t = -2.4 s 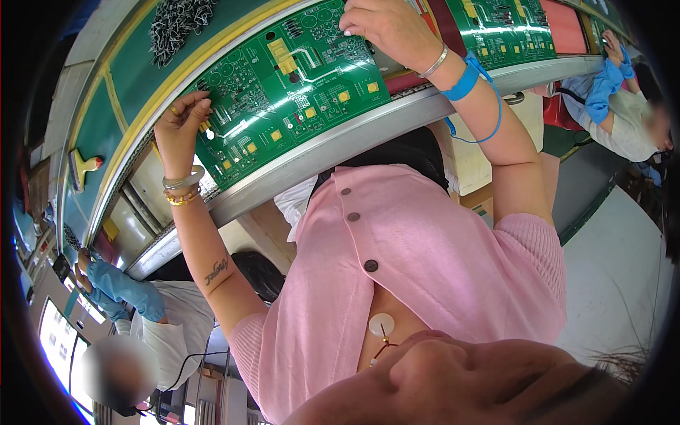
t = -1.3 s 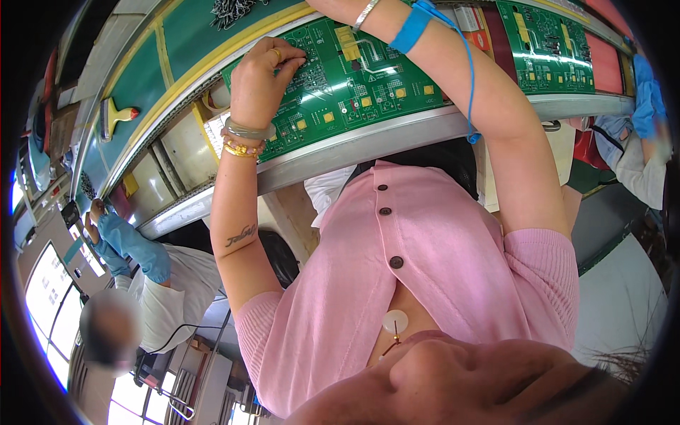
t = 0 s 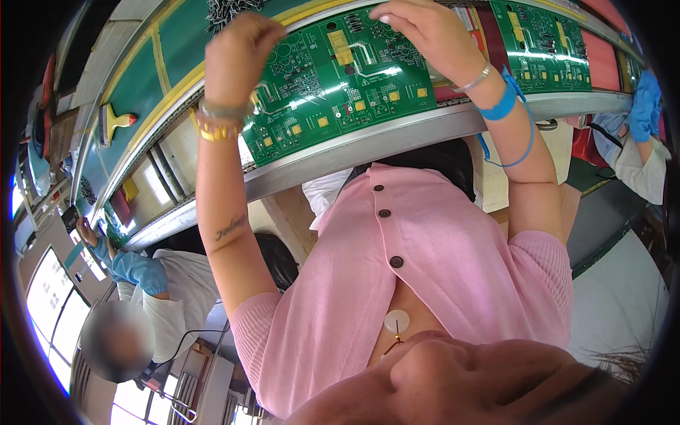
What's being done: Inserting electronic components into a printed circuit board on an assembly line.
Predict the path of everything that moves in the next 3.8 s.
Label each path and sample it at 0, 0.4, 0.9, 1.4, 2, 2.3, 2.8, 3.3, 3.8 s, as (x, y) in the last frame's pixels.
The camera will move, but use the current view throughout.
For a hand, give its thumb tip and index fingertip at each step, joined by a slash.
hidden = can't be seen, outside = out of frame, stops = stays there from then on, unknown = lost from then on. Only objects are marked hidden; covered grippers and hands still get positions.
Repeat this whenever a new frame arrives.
left hand: (282, 33)/(279, 29) (261, 5)/outside (243, 94)/(242, 86) (243, 94)/(242, 84) (285, 68)/(286, 59) (337, 48)/(335, 41) (337, 47)/(336, 42) (337, 48)/(338, 45) outside
right hand: (387, 23)/(380, 14) (422, 34)/(424, 29) (410, 31)/(418, 27) (412, 33)/(416, 27) outside outside outside (404, 83)/(399, 76) (435, 81)/(432, 70)

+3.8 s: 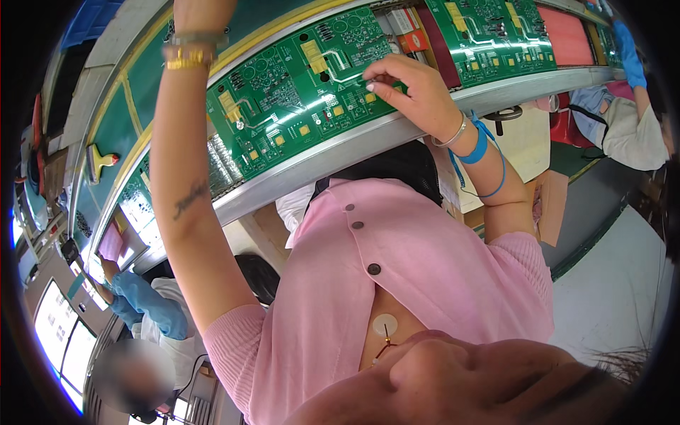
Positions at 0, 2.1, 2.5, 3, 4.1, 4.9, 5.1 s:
bunch of small black capacitors: hidden (279, 104) (285, 99) (277, 106) (262, 105) (260, 114) (258, 113)
left hand: outside (277, 112)/(282, 103) (278, 111)/(282, 101) (274, 112)/(279, 103) (259, 113)/(260, 99) (260, 122)/(255, 109) (255, 120)/(255, 106)

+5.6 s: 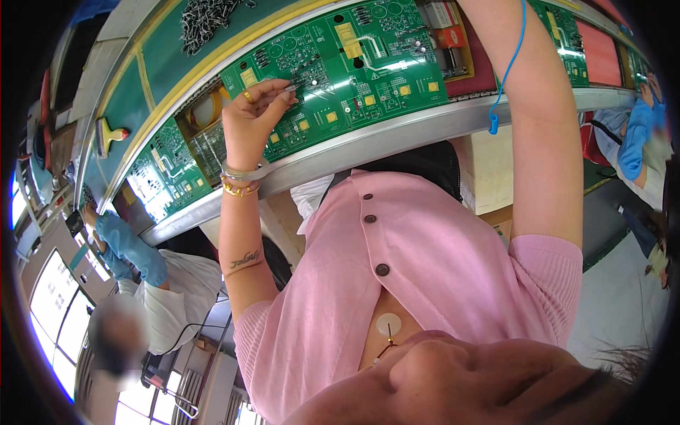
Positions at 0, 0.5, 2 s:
bunch of small black capacitors: (290, 90) (304, 80) hidden
left hand: (287, 96)/(286, 84) (300, 86)/(301, 76) outside
right hand: outside outside (423, 17)/(418, 6)

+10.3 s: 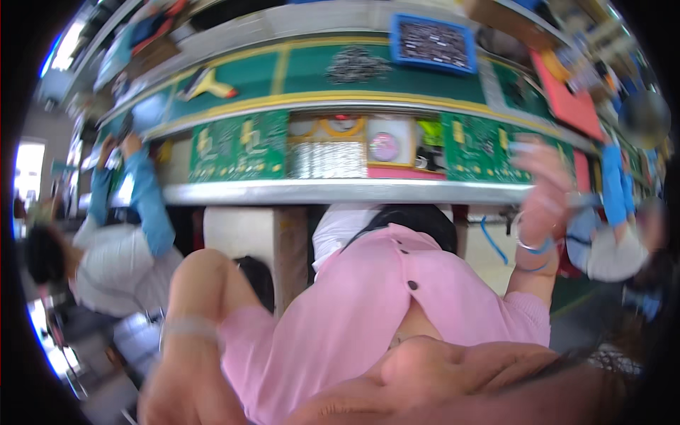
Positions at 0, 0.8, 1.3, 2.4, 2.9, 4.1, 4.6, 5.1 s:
green printed circuit board: (484, 150) (500, 142) stops
green printed circuit board: (240, 149) (257, 166) (367, 152) stops
left hand: outside (210, 179)/(202, 181) (305, 114)/(301, 113) (308, 149)/(309, 143) (311, 159)/(312, 153) (329, 145)/(329, 139) (346, 138)/(348, 134) (342, 139)/(348, 137)
right hand: (511, 195)/(486, 171) (443, 160)/(440, 152) (360, 87)/(362, 81) (428, 137)/(424, 133) (422, 138)/(424, 135) (337, 88)/(344, 85) (389, 106)/(390, 102) (398, 114)/(398, 113)

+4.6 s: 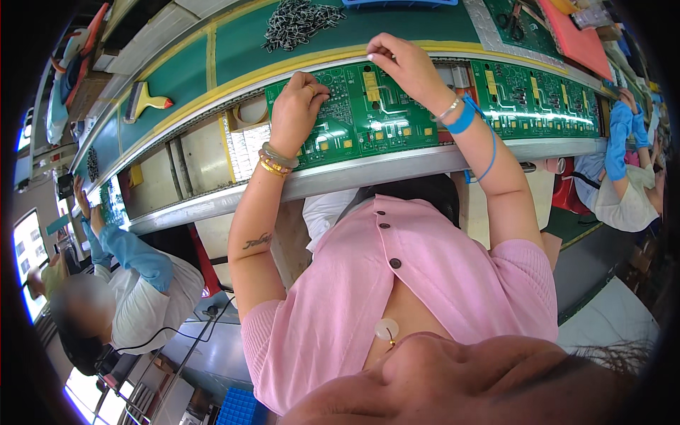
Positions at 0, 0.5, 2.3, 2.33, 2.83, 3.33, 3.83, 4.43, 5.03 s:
left hand: (325, 98)/(326, 93) (320, 100)/(327, 95) (286, 112)/(289, 103) (287, 110)/(289, 102) (326, 93)/(326, 87) (333, 95)/(333, 93) (333, 98)/(331, 95) (283, 54)/(280, 51) (293, 90)/(296, 87)
right hand: (372, 56)/(373, 50) (384, 64)/(384, 62) (369, 58)/(364, 52) (354, 50)/(348, 45) (321, 42)/(322, 38) (392, 66)/(386, 58) (402, 69)/(395, 63) (430, 84)/(431, 80) (425, 86)/(425, 81)

